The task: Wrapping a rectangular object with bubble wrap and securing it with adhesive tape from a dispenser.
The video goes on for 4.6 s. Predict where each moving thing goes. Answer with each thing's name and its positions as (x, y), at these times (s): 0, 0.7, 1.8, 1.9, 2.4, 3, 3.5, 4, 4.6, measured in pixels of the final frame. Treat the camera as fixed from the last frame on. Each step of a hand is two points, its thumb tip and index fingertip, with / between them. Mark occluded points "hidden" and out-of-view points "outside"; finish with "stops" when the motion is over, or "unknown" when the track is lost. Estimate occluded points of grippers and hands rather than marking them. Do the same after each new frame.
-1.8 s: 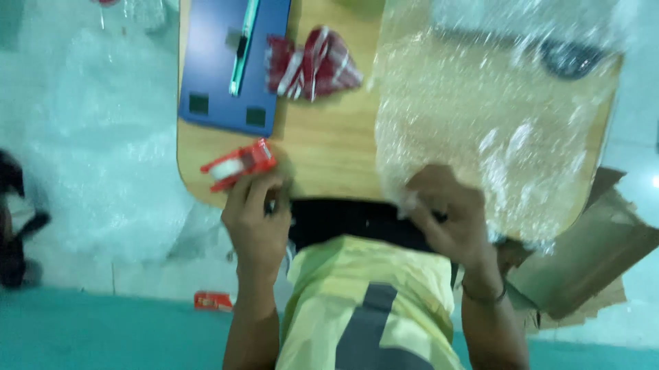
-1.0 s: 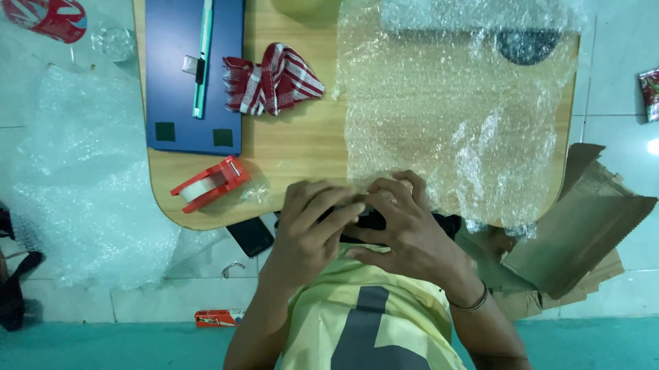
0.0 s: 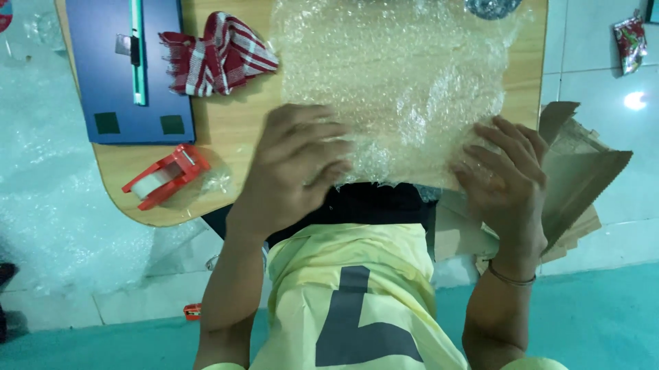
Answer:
clear bubble wrap sheet: (391, 74) (391, 79) (389, 91) (391, 92) (394, 94) (396, 101) (397, 100) (390, 99) (397, 101)
left hand: (353, 167)/(352, 148) (364, 165)/(365, 145) (394, 206)/(385, 179) (395, 198)/(390, 173) (389, 196)/(402, 191) (390, 207)/(395, 202) (383, 205)/(381, 189) (390, 191)/(403, 174) (389, 182)/(406, 172)
right hand: (455, 168)/(465, 153) (392, 189)/(398, 186) (401, 194)/(399, 185) (401, 192)/(401, 186) (403, 193)/(402, 184) (403, 195)/(405, 185) (400, 199)/(412, 188) (406, 194)/(412, 189) (423, 215)/(432, 224)

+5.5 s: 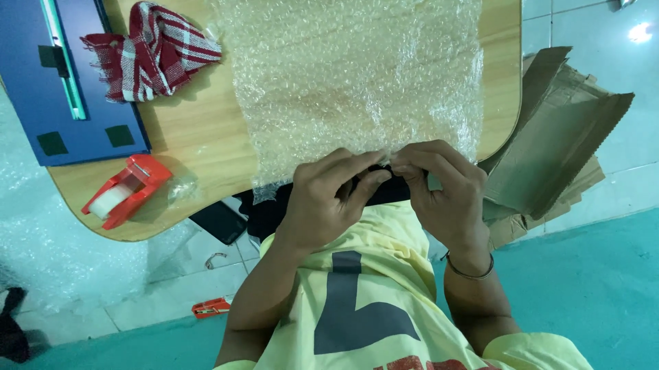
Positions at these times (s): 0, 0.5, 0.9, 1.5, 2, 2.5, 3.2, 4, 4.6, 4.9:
clear bubble wrap sheet: (356, 72) (354, 73) (356, 73) (356, 71) (358, 50) (359, 43) (357, 63) (355, 71) (353, 78) (351, 80)
left hand: (384, 171)/(386, 155) (376, 157)/(381, 161) (373, 157)/(378, 165) (373, 169)/(373, 148) (383, 157)/(388, 160) (375, 168)/(381, 157) (375, 164)/(379, 170) (383, 175)/(385, 173) (375, 174)/(382, 174) (351, 164)/(362, 163)
right hand: (403, 154)/(396, 153) (398, 160)/(386, 167) (410, 165)/(376, 176) (415, 171)/(380, 176) (385, 178)/(399, 162) (424, 197)/(401, 208) (390, 190)/(383, 184) (388, 184)/(382, 180) (380, 179)/(372, 180) (389, 179)/(383, 178)

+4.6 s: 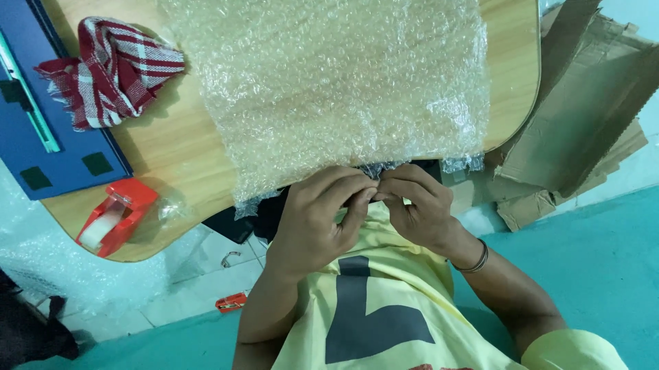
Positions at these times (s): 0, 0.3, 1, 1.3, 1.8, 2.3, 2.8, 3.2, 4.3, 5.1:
scrap of clear tape: (375, 180) (378, 180) (377, 182) (379, 181) (379, 173) (378, 177) (358, 219) (349, 229) (306, 246) hidden
left hand: (371, 185)/(380, 183) (343, 177)/(355, 174) (374, 183)/(385, 183) (366, 168)/(379, 162) (381, 151)/(376, 149) (385, 149)/(380, 149) (361, 156)/(375, 145) (339, 242)/(332, 210) (277, 237)/(290, 239) (174, 221)/(172, 208)
right hand: (382, 183)/(374, 183) (393, 181)/(387, 179) (385, 189)/(381, 188) (389, 191)/(383, 188) (390, 180)/(382, 183) (392, 189)/(383, 191) (368, 217)/(364, 217) (354, 220)/(348, 219) (318, 242)/(316, 236) (551, 148)/(557, 134)

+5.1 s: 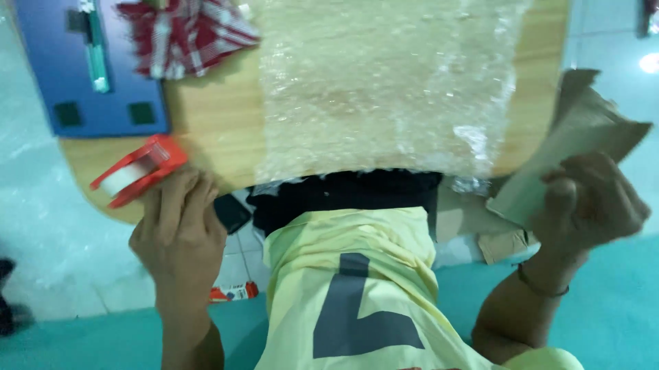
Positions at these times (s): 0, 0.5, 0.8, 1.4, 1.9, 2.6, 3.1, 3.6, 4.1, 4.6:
clear bubble wrap sheet: (386, 77) (386, 77) (377, 74) (376, 68) (375, 71) (362, 68) (369, 61) stops
left hand: (204, 189)/(208, 176) (333, 204)/(339, 196) (451, 186)/(466, 174) (464, 166)/(463, 173) (472, 169)/(466, 172) (478, 180)/(501, 165) (463, 181)/(481, 177) (469, 170)/(468, 173) (466, 174)/(472, 181) (448, 183)/(464, 183)
right hand: (560, 177)/(562, 168) (469, 213)/(469, 216) (443, 203)/(448, 157) (440, 199)/(448, 147) (426, 197)/(448, 156) (430, 196)/(437, 171) (436, 195)/(439, 169) (442, 196)/(442, 168) (443, 193)/(440, 165) (446, 189)/(440, 177)

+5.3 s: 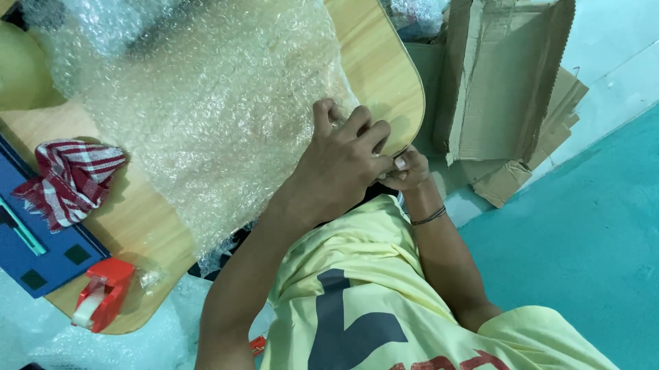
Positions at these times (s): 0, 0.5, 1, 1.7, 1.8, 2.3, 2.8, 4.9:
clear bubble wrap sheet: (221, 111) (221, 109) (211, 112) (218, 113) (218, 113) (218, 113) (218, 113) (228, 76)
scrap of clear tape: (391, 170) (382, 175) (402, 156) (349, 204) (339, 213) (271, 275) hidden hidden
left hand: (378, 161)/(380, 162) (378, 165)/(377, 169) (369, 167)/(365, 172) (391, 201)/(416, 176) (372, 232)/(380, 201) (250, 287)/(236, 281) (138, 312)/(135, 306) unknown
right hand: (399, 166)/(381, 150) (392, 172)/(376, 153) (410, 154)/(404, 136) (478, 179)/(481, 176) (471, 187)/(472, 186) (293, 269)/(296, 264) (268, 264)/(256, 247) (140, 157)/(119, 135)

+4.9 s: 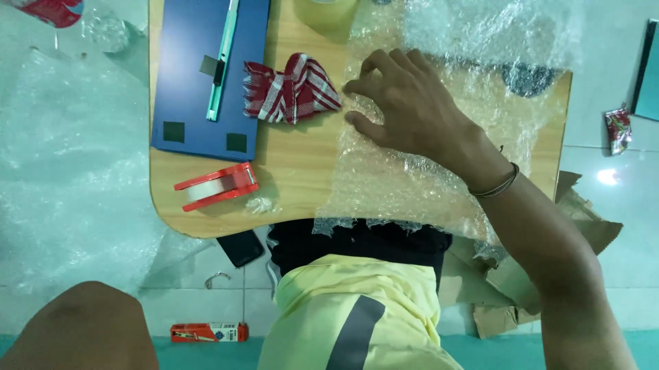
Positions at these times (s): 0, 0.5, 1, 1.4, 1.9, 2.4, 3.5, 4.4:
clear bubble wrap sheet: (445, 121) (456, 133) (450, 129) (445, 137) (445, 132) (446, 133) (434, 133) (436, 126)
right hand: (353, 113)/(352, 88) (357, 128)/(353, 101) (380, 129)/(376, 110) (356, 114)/(336, 85) (357, 137)/(337, 121) (352, 131)/(349, 122) (345, 126)/(337, 123) (347, 111)/(339, 101)

